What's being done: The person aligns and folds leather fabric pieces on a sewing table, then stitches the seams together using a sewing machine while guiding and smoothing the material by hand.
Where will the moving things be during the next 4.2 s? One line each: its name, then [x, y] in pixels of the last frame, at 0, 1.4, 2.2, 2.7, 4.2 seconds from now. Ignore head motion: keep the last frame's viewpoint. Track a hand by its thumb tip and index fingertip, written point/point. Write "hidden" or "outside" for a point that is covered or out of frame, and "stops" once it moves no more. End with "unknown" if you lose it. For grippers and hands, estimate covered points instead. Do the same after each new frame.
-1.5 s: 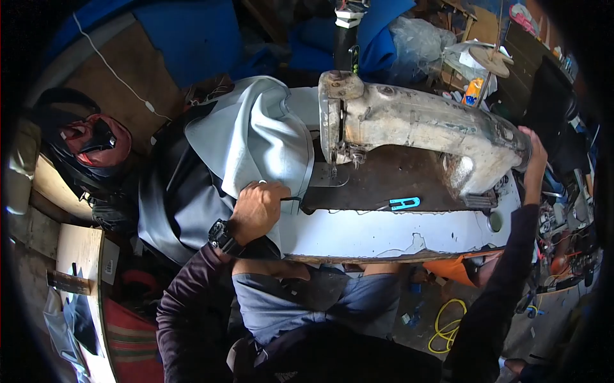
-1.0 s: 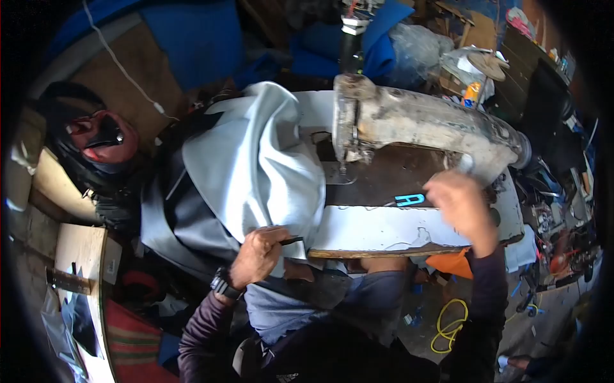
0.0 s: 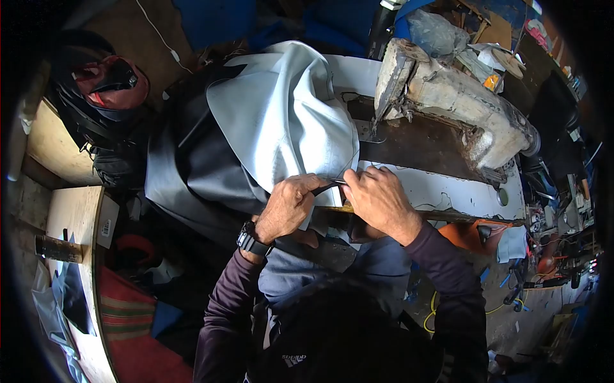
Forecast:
black leather piece with white backing: [254, 144] [241, 179] [326, 213] [362, 299] [343, 284]
blue thread snips: [341, 182] [454, 174] stops
left hand: [304, 198]/[322, 186] [390, 275]/[406, 255] [229, 144]/[221, 96] [114, 247]/[112, 200] [372, 281]/[364, 266]
right hand: [343, 187]/[356, 183] [318, 223]/[329, 143] [497, 257]/[502, 235] [527, 286]/[532, 269] [439, 290]/[448, 277]

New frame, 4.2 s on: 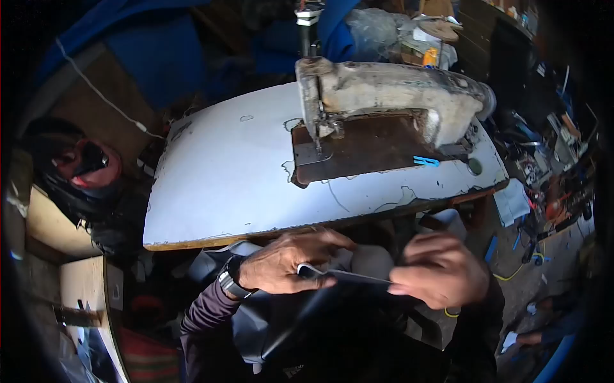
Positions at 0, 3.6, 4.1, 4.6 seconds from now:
black leather piece with white backing: [293, 302] hidden hidden [449, 248]

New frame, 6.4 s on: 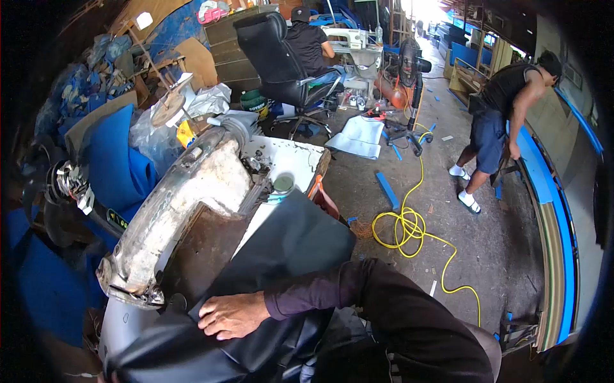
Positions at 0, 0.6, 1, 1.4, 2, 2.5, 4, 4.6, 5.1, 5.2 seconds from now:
black leather piece with white backing: hidden [207, 359] [217, 329] [262, 298] [265, 297] stops

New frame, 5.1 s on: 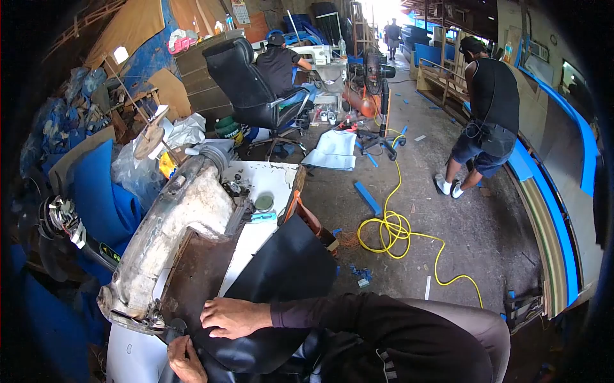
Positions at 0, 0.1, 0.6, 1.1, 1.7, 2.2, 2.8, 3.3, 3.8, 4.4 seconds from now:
black leather piece with white backing: [264, 311] [263, 311] [263, 310] [263, 305] [261, 309] [262, 310] [254, 319] [256, 318] stops
right hand: [214, 337]/[208, 328] [214, 337]/[209, 328] [214, 338]/[209, 328] [214, 338]/[209, 329] [214, 337]/[209, 329] [214, 330]/[207, 322] [363, 100]/[373, 93] [313, 146]/[313, 131] [212, 318]/[204, 308] [212, 321]/[207, 312]

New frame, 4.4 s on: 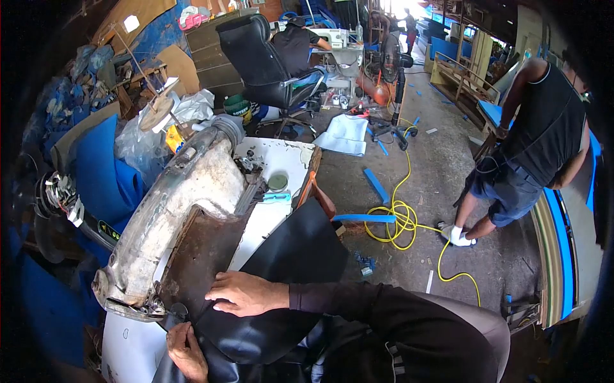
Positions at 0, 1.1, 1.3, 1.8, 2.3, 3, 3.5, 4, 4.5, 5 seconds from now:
black leather piece with white backing: [264, 311] [241, 335] [230, 367] [229, 376] [231, 351] [249, 331] [250, 332] [251, 326] [267, 327] [266, 328]
left hand: [189, 331]/[187, 326] [185, 329]/[183, 324] [171, 336]/[168, 333] [195, 342]/[191, 335] [206, 344]/[202, 333] [202, 342]/[199, 338] [187, 337]/[182, 321] [188, 337]/[182, 324] [213, 341]/[194, 325] [215, 350]/[203, 340]
right hand: [217, 309]/[211, 298] [219, 306]/[212, 295] [216, 307]/[207, 298] [216, 309]/[206, 302] [183, 321]/[178, 313] [192, 322]/[190, 317] [197, 326]/[196, 322] [179, 287]/[182, 282] [213, 323]/[213, 314] [220, 333]/[220, 324]

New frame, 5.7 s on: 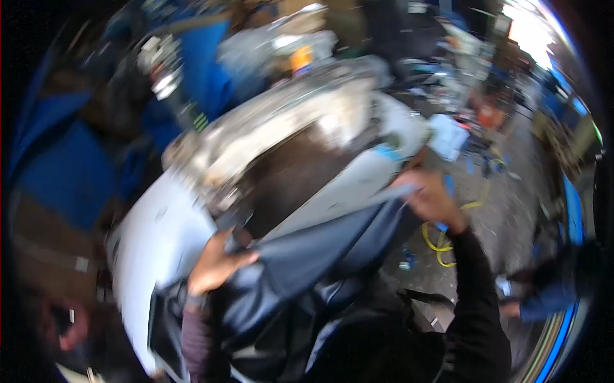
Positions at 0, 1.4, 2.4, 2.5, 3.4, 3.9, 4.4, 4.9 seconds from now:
black leather piece with white backing: [288, 287] [260, 277] [255, 271] [253, 269] [254, 270] [274, 266] [327, 230] [303, 261]
left hand: [258, 257]/[247, 246] [238, 240]/[228, 219] [235, 238]/[231, 224] [236, 239]/[232, 224] [236, 239]/[235, 225] [233, 238]/[236, 225] [256, 247]/[251, 234] [262, 261]/[257, 243]
right hand: [397, 197]/[394, 186] [267, 242]/[255, 222] [271, 244]/[259, 222] [271, 244]/[259, 223] [363, 49]/[359, 44] [389, 84]/[384, 80] [401, 225]/[398, 218] [322, 270]/[318, 255]

